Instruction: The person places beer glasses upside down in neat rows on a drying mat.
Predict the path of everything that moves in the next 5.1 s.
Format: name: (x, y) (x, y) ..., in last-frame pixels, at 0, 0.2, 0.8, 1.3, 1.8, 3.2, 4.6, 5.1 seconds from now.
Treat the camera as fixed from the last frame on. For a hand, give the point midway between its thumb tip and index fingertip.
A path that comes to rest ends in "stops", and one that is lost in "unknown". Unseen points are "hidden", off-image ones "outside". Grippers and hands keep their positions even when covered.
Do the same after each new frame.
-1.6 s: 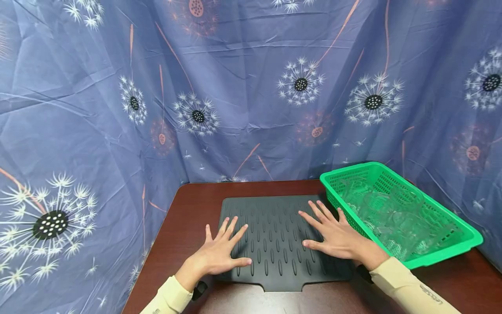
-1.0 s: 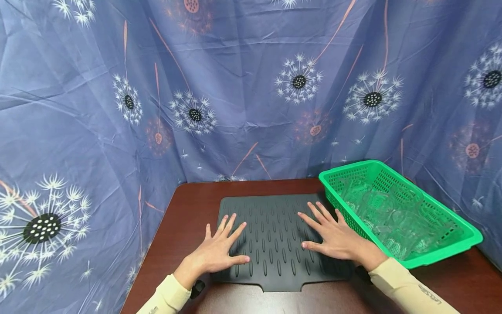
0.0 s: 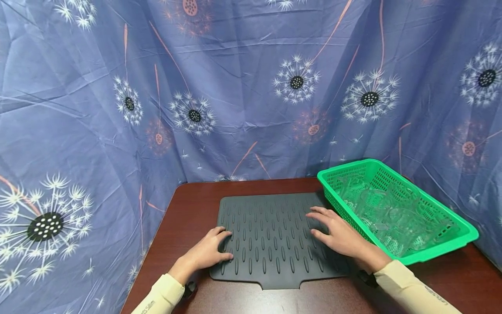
clear glass beer mug: (353, 191) (353, 191) (353, 191) (353, 191) (353, 191) (353, 191) (352, 186) (347, 182)
right hand: (312, 224) (311, 222) (316, 208) (326, 194) (331, 175) (345, 174) (350, 179) (350, 170)

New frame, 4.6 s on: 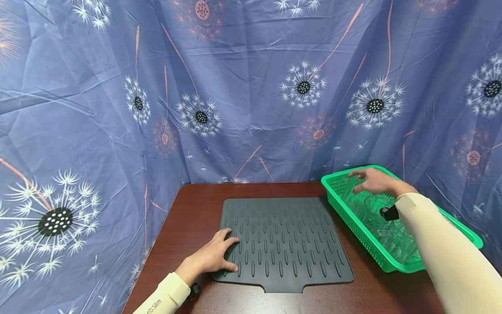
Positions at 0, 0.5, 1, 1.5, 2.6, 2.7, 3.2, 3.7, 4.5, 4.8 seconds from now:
clear glass beer mug: (357, 191) (352, 187) (352, 180) (347, 176) (320, 186) (318, 187) (312, 196) (302, 207) (291, 215) (287, 220)
left hand: (243, 256) (243, 255) (243, 256) (244, 256) (244, 257) (244, 257) (244, 256) (243, 254) (247, 243) (251, 231)
right hand: (355, 184) (354, 175) (357, 166) (355, 164) (342, 174) (341, 175) (336, 183) (326, 193) (313, 205) (308, 209)

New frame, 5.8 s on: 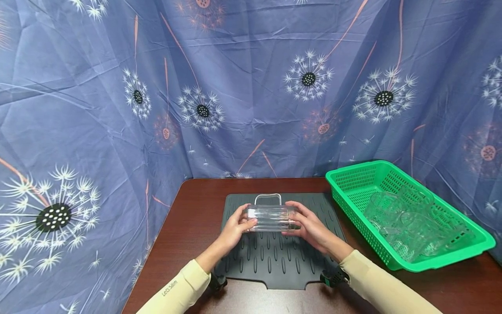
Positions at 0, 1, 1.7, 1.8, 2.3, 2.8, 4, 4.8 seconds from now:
clear glass beer mug: (270, 218) (257, 210) (241, 202) (240, 200) (235, 198) (238, 197) stops
left hand: (257, 212) (244, 201) (235, 191) (234, 190) (235, 188) (240, 186) (245, 185) (246, 183)
right hand: (291, 209) (291, 213) (296, 218) (296, 218) (300, 216) (303, 206) (338, 183) (364, 192)

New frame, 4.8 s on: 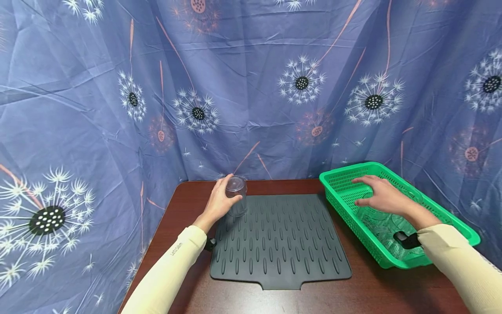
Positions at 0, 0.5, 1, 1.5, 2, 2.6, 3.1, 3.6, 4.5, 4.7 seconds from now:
clear glass beer mug: (373, 208) (373, 208) (373, 209) (373, 209) (373, 209) (372, 208) (370, 204) (366, 194) (349, 176) (343, 177)
left hand: (242, 185) (241, 187) (233, 197) (234, 213) (241, 234) (244, 244) stops
right hand: (357, 192) (362, 201) (363, 205) (366, 206) (366, 205) (366, 204) (366, 199) (366, 186) (360, 165) (356, 165)

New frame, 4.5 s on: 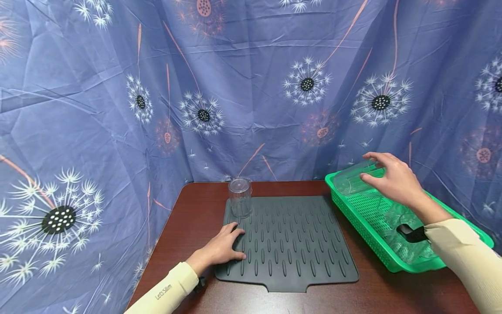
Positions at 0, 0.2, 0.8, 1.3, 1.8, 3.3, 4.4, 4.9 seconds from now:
clear glass beer mug: (355, 178) (349, 178) (330, 188) (321, 195) (308, 205) (291, 218) (281, 219) (281, 220)
left hand: (250, 245) (250, 245) (250, 245) (250, 245) (250, 245) (251, 244) (270, 219) (270, 216)
right hand: (367, 166) (362, 167) (346, 175) (337, 183) (325, 190) (309, 206) (300, 209) (300, 209)

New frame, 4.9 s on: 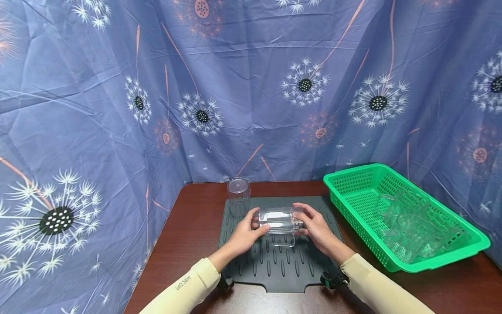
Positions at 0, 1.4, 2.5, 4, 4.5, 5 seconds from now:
clear glass beer mug: (279, 220) (269, 203) (272, 201) stops
left hand: (268, 216) (268, 194) (275, 191) (279, 188) stops
right hand: (298, 209) (315, 203) (373, 178) unknown

